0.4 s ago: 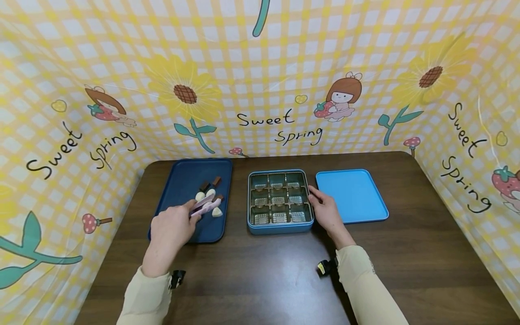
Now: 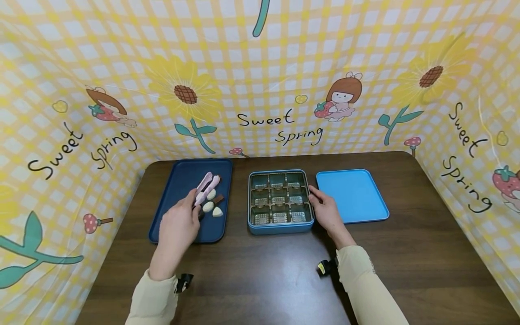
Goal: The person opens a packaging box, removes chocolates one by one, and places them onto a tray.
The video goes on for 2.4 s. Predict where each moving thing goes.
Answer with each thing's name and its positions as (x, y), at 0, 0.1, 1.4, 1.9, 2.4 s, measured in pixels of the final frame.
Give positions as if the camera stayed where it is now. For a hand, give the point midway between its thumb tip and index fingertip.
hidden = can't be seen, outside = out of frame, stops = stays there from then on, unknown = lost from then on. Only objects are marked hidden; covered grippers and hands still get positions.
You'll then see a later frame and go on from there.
pink tongs: (206, 189) (210, 186) (238, 212) stops
left hand: (191, 197) (198, 198) (235, 225) stops

